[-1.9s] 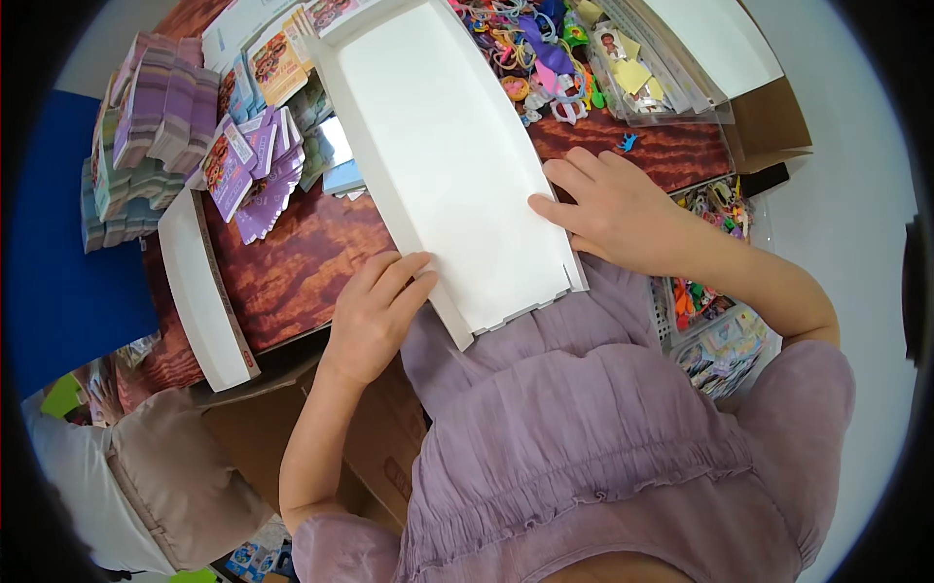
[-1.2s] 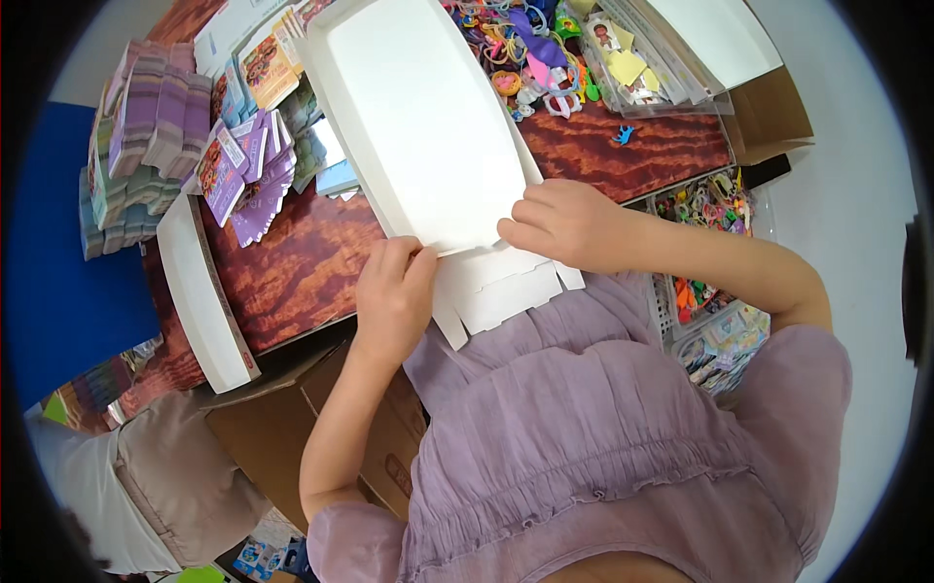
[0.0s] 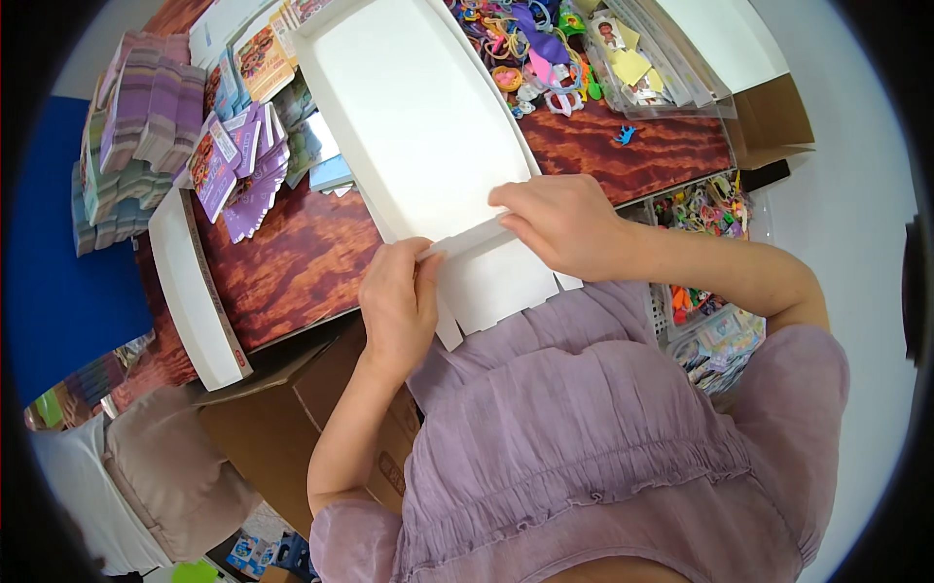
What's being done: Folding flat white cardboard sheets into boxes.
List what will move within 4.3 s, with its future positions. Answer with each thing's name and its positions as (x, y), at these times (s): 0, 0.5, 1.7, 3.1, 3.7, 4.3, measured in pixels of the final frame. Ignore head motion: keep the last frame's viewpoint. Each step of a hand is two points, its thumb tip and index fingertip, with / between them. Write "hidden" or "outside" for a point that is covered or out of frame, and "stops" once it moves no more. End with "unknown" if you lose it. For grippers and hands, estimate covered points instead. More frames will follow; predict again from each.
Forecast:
white cardboard box sheet: (412, 120) (409, 119) (407, 126) (340, 114) outside outside
left hand: (438, 260)/(428, 249) (443, 266)/(441, 256) (375, 238)/(399, 215) (405, 227)/(419, 211) (411, 190)/(420, 173) (454, 377)/(467, 343)
right hand: (509, 233)/(503, 215) (499, 248)/(490, 240) (498, 237)/(484, 234) (514, 216)/(508, 207) (540, 84)/outside outside

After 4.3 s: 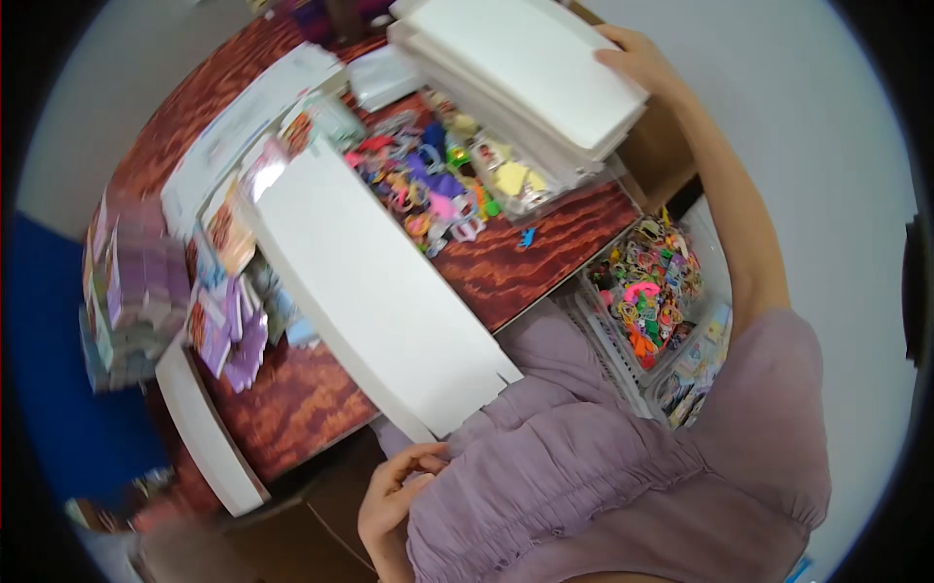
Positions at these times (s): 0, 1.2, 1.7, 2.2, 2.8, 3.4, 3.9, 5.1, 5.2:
white cardboard box sheet: (522, 61) (572, 88) stops
white cardboard box sheet: (379, 284) (379, 284) (388, 293) (375, 295) (358, 299) (362, 285) (351, 272) stops
left hand: (434, 471)/(442, 444) (439, 453)/(441, 439) (392, 394)/(378, 408) (379, 379)/(372, 404) (315, 369)/(330, 370) (384, 409)/(386, 392) (411, 373)/(405, 374) (401, 377)/(398, 378) (401, 377)/(399, 378)
right hand: (597, 54)/(589, 39) (626, 363)/(627, 360) (625, 348)/(624, 342) (468, 315)/(484, 310) (492, 340)/(459, 334) (490, 344)/(472, 333) (462, 352)/(459, 346) (468, 329)/(436, 302) (470, 328)/(439, 306)

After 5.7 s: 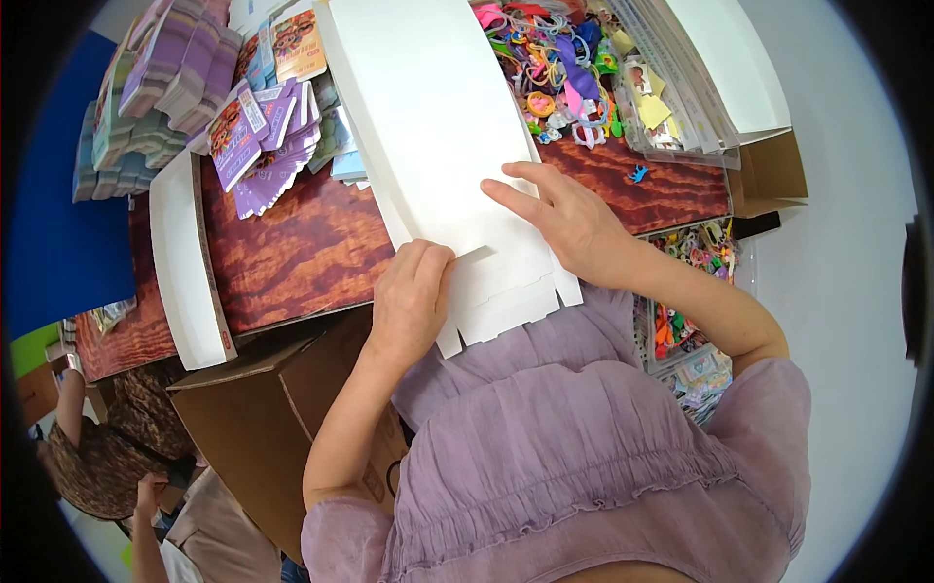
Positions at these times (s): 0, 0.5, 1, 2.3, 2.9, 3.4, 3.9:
white cardboard box sheet: (436, 128) (434, 130) (440, 130) (437, 144) (386, 136) (423, 120) (375, 128)
left hand: (445, 264)/(446, 260) (454, 274)/(456, 258) (472, 313)/(458, 262) (459, 298)/(458, 284) (405, 256)/(425, 241) (408, 244)/(426, 227) (378, 239)/(406, 225)
right hand: (539, 221)/(496, 185) (538, 245)/(524, 229) (553, 291)/(540, 257) (503, 284)/(491, 269) (474, 299)/(457, 289) (467, 292)/(454, 282) (501, 248)/(485, 241)

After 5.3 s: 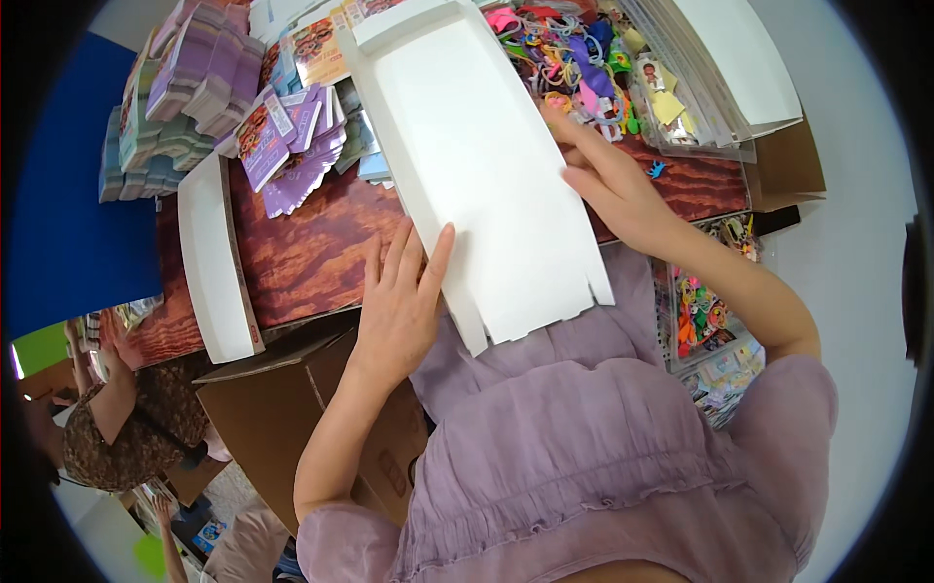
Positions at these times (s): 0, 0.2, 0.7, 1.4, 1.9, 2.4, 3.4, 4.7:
white cardboard box sheet: (474, 175) (468, 183) (465, 151) (464, 140) (467, 139) (451, 134) (457, 121) (408, 71)
left hand: (426, 284)/(453, 228) (421, 308)/(444, 263) (444, 299)/(459, 273) (451, 264)/(458, 248) (463, 263)/(468, 252) (475, 284)/(466, 259) (464, 266)/(448, 235) (400, 212)/(412, 190)
right hand: (564, 175)/(540, 144) (596, 237)/(569, 212) (569, 266)/(559, 249) (552, 283)/(530, 248) (549, 265)/(540, 248) (538, 243)/(531, 228) (501, 256)/(494, 251) (498, 238)/(492, 224)

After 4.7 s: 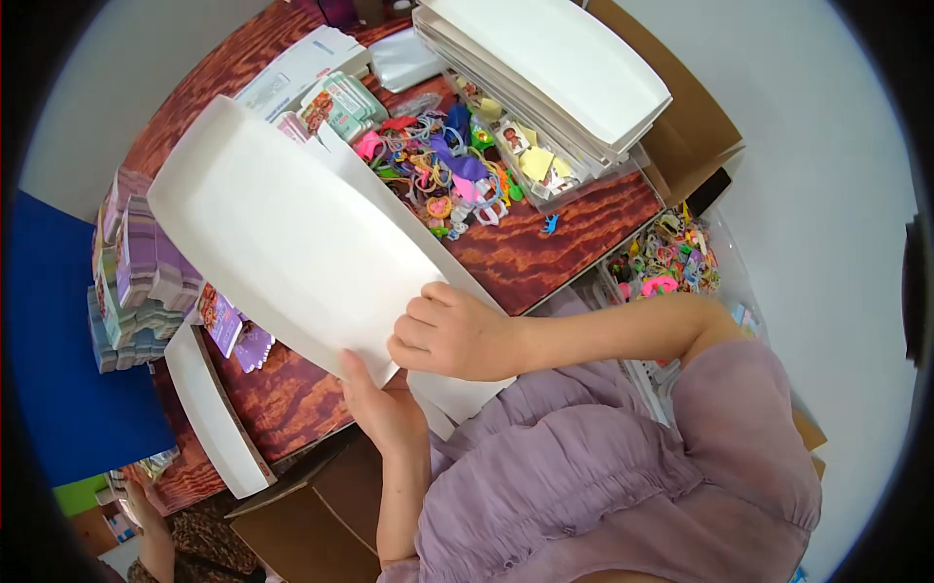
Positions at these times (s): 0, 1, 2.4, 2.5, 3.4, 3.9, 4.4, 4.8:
white cardboard box sheet: (299, 240) (541, 52) (547, 54) (548, 53) (578, 92) stops
white cardboard box sheet: (423, 255) (423, 255) (423, 255) (423, 255) (390, 279) (393, 289) (399, 288) (399, 283)
left hand: (337, 351)/(347, 324) (383, 370)/(394, 356) (550, 96)/(511, 104) (551, 94)/(511, 103) (402, 417)/(413, 386) (408, 420)/(409, 392) (436, 438)/(418, 393) (440, 444)/(419, 396)
right hand: (425, 345)/(415, 336) (663, 128)/(643, 126) (610, 73)/(601, 85) (613, 73)/(604, 84) (527, 328)/(501, 321) (530, 353)/(532, 347) (529, 355)/(533, 346) (524, 357)/(520, 352)

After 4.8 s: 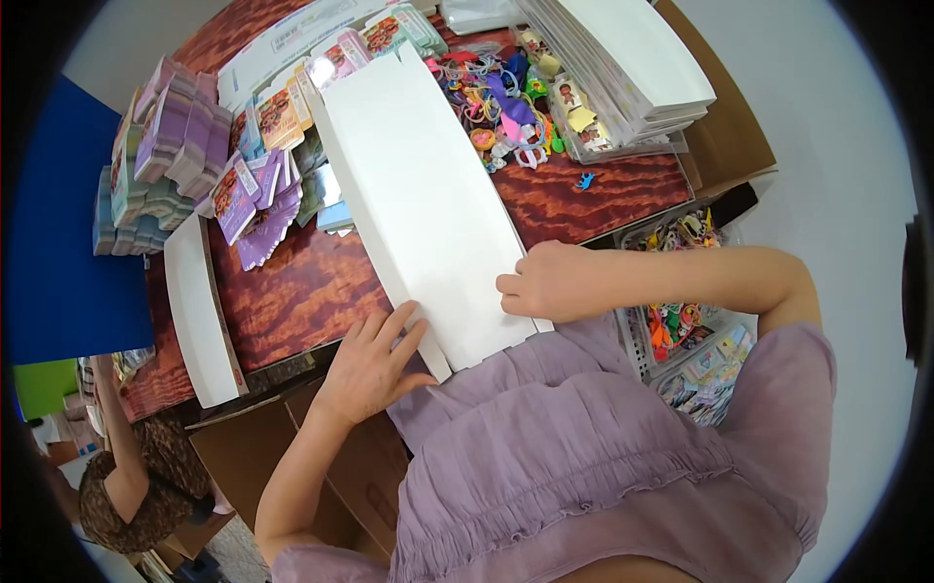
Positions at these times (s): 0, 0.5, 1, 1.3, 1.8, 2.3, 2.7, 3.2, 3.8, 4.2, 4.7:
white cardboard box sheet: (425, 207) (423, 206) (405, 193) (407, 187) (408, 186) (406, 185) (397, 184) (399, 179) (365, 188) (376, 175) (383, 170)
left hand: (429, 381)/(419, 324) (402, 360)/(423, 331) (425, 325)/(425, 317) (425, 312)/(424, 305) (423, 323)/(425, 306) (422, 337)/(424, 303) (413, 321)/(409, 304) (427, 311)/(429, 290) (393, 291)/(400, 277) (370, 287)/(392, 273) (369, 283)/(392, 266)
right hand: (535, 306)/(531, 300) (538, 283)/(532, 273) (505, 302)/(493, 292) (505, 291)/(491, 281) (515, 322)/(484, 291) (510, 306)/(490, 285) (490, 280)/(481, 264) (483, 286)/(473, 270) (473, 310)/(454, 296) (449, 313)/(431, 303) (434, 309)/(422, 306)

